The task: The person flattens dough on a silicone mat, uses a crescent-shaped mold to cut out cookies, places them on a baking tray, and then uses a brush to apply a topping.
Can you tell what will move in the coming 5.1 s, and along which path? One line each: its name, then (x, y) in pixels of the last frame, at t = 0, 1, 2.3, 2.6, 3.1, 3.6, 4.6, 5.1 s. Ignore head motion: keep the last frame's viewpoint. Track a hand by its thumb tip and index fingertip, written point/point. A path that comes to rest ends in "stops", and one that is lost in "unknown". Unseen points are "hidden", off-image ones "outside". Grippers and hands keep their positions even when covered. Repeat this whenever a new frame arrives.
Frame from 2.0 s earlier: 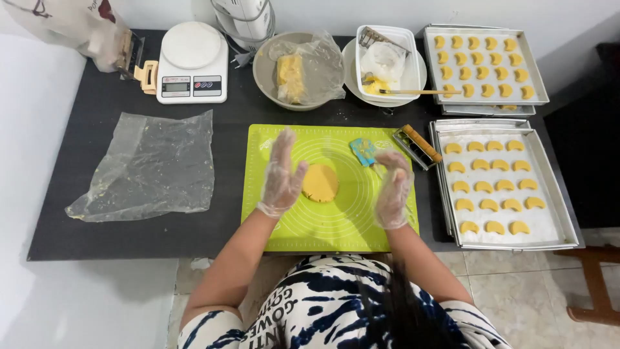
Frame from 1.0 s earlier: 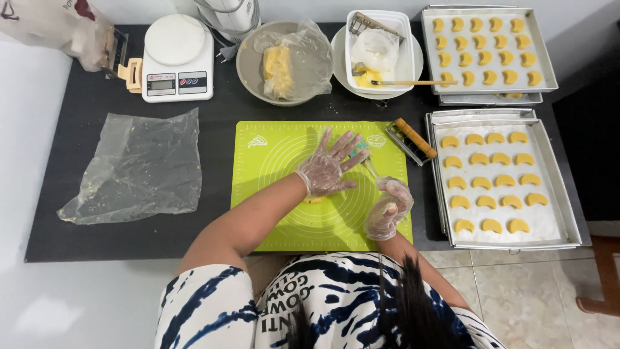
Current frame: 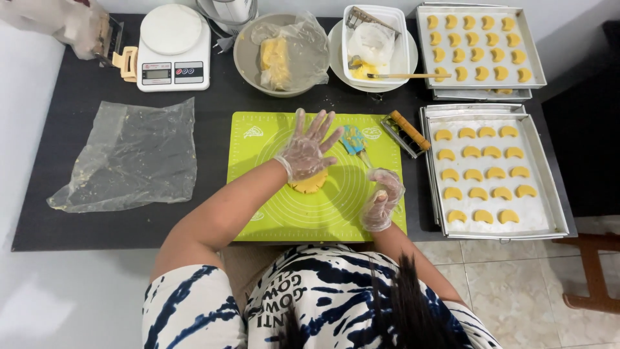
yellow dough slab: (307, 178) (308, 186) (305, 176) (302, 176) (302, 178) (290, 188) (291, 190) (297, 184)
left hand: (338, 160)/(346, 127) (340, 163)/(341, 135) (304, 154)/(288, 128) (295, 157)/(278, 133) (288, 159)/(269, 137) (219, 168)/(201, 153) (191, 185)/(167, 172) (189, 189)/(169, 176)
right hand: (385, 199)/(376, 177) (385, 203)/(372, 182) (378, 194)/(366, 178) (376, 190)/(363, 177) (370, 184)/(359, 174) (263, 174)/(258, 155) (238, 182)/(226, 154) (246, 145)/(234, 123)

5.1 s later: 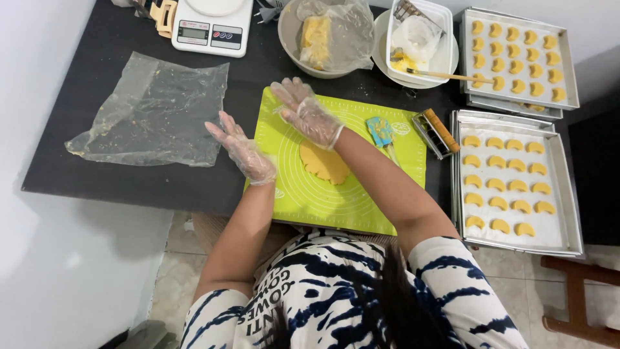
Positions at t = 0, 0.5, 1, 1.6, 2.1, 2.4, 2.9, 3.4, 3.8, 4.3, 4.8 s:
left hand: (222, 145)/(201, 129) (224, 143)/(203, 128) (227, 140)/(208, 126) (227, 139)/(206, 124) (230, 143)/(208, 123) (246, 156)/(214, 128) (240, 152)/(209, 126) (239, 146)/(210, 121) unknown
right hand: (280, 112)/(270, 89) (288, 143)/(284, 113) (282, 128)/(274, 100) (291, 111)/(280, 89) (302, 138)/(299, 109) (311, 125)/(312, 98) (319, 118)/(322, 91) (321, 116)/(326, 91) (319, 132)/(325, 106) (333, 133)/(341, 108) (309, 127)/(310, 93)

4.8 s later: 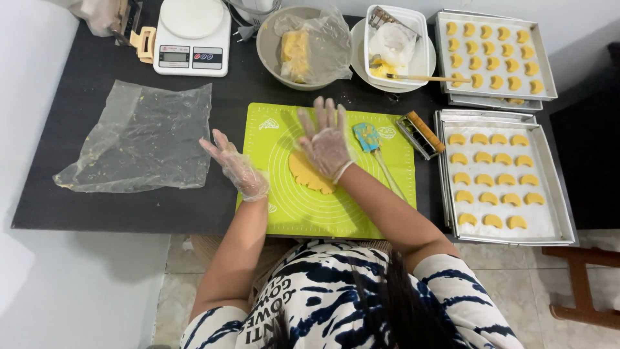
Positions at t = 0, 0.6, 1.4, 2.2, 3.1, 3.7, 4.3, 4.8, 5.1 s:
metal crescent cutter with wooden handle: (419, 135) (419, 135) (419, 135) (419, 135) (419, 135) (398, 122) (319, 153) stops
right hand: (298, 139)/(296, 106) (277, 144)/(270, 120) (277, 169)/(275, 137) (279, 164)/(265, 135) (323, 156)/(320, 126) (398, 125)/(397, 105) (320, 154)/(309, 138) (315, 150)/(306, 140) (305, 141)/(305, 140)

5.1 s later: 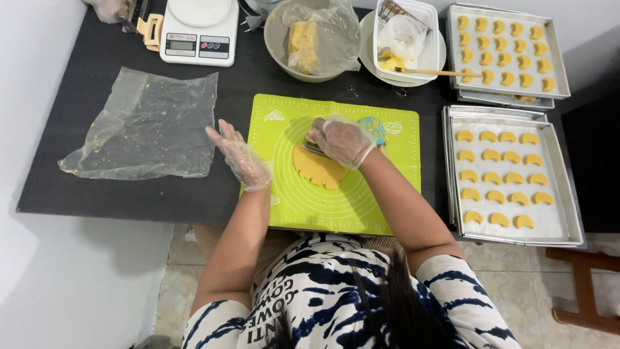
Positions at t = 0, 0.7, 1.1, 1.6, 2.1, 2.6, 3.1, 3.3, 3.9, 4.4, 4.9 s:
metal crescent cutter with wooden handle: (325, 143) (323, 143) (323, 145) (325, 147) (384, 138) (412, 178) (374, 177) (367, 168) (379, 181) (372, 190) (373, 192)
crescent dough cookie: hidden hidden hidden hidden hidden (416, 165) (375, 166) (368, 157) (380, 174) (373, 181) (375, 184)
rounded cut dough piece: hidden hidden hidden hidden hidden (397, 191) (368, 193) (363, 182) (374, 198) (368, 205) (368, 207)
left hand: (221, 144)/(207, 130) (222, 144)/(207, 130) (222, 145)/(206, 131) (223, 146)/(206, 132) (221, 143)/(207, 129) (360, 206)/(362, 160) (375, 205)/(370, 181) (376, 193)/(365, 164) (379, 216)/(377, 180) (367, 225)/(369, 182) (366, 226)/(370, 184)
right hand: (313, 131)/(313, 131) (306, 134)/(315, 138) (307, 135)/(316, 139) (308, 135)/(317, 142) (424, 111)/(393, 133) (441, 147)/(417, 173) (366, 170)/(386, 143) (402, 150)/(388, 140) (394, 164)/(389, 148) (386, 174)/(380, 157) (385, 171)/(381, 154)

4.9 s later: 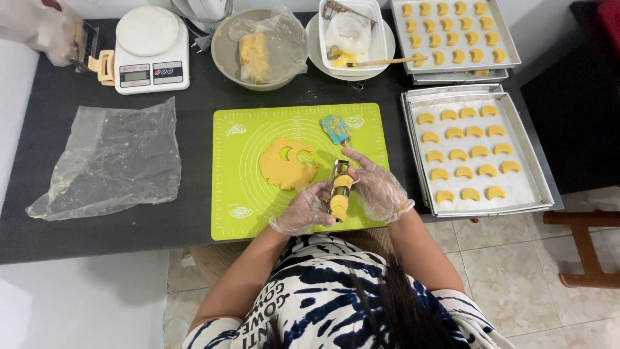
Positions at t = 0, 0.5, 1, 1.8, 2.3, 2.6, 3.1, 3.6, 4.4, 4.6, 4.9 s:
metal crescent cutter with wooden handle: (340, 190) (336, 187) (335, 188) (327, 179) stops
metal baking tray of crescent cookies: (473, 153) (473, 153) (473, 153) (473, 153) (473, 153) (473, 153) (473, 153) (476, 154) (480, 149) (499, 147) (529, 95)
crescent dough cookie: (342, 181) (337, 177) (336, 179) (434, 154) (519, 187) (520, 188) (523, 186) (523, 186) (530, 186) (555, 187) (577, 148)
left hand: (337, 224)/(337, 183) (335, 222)/(334, 179) (332, 224)/(330, 178) (330, 212)/(322, 167) (332, 213)/(327, 173) stops
right hand: (347, 167)/(344, 151) (347, 173)/(341, 151) (331, 191)/(332, 168) (429, 162)/(438, 154) (522, 191)/(525, 186) (524, 195)/(522, 187) (541, 182)/(543, 184) (542, 169)/(542, 179) (553, 168)/(547, 173) (580, 168)/(575, 167) (606, 133)/(594, 139)

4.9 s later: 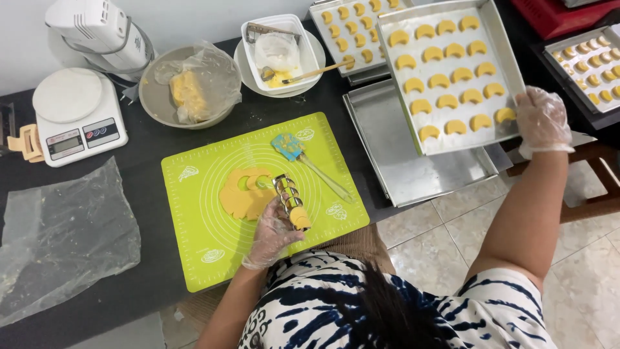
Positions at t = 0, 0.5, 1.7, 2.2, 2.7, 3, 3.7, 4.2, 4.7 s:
metal crescent cutter with wooden handle: (291, 202) (289, 200) (290, 197) (289, 199) (294, 206) stops
metal baking tray of crescent cookies: (450, 78) (399, 16) (375, 24) (375, 32) stops
crescent dough cookie: (505, 114) (441, 47) (417, 42) (415, 51) stops
left hand: (303, 234)/(289, 196) (300, 231)/(286, 192) (301, 228)/(286, 191) (301, 229)/(283, 192) (305, 242)/(285, 194) (308, 243)/(294, 196) (316, 247)/(300, 194) (313, 245)/(300, 194) (307, 242)/(294, 194)
right hand: (524, 96)/(517, 102) (455, 30)/(451, 33) (428, 26)/(423, 30) (436, 14)/(441, 12) (361, 170)/(354, 163) (312, 212)/(303, 191) (310, 210)/(304, 191) (311, 207)/(303, 191) (314, 216)/(305, 192)

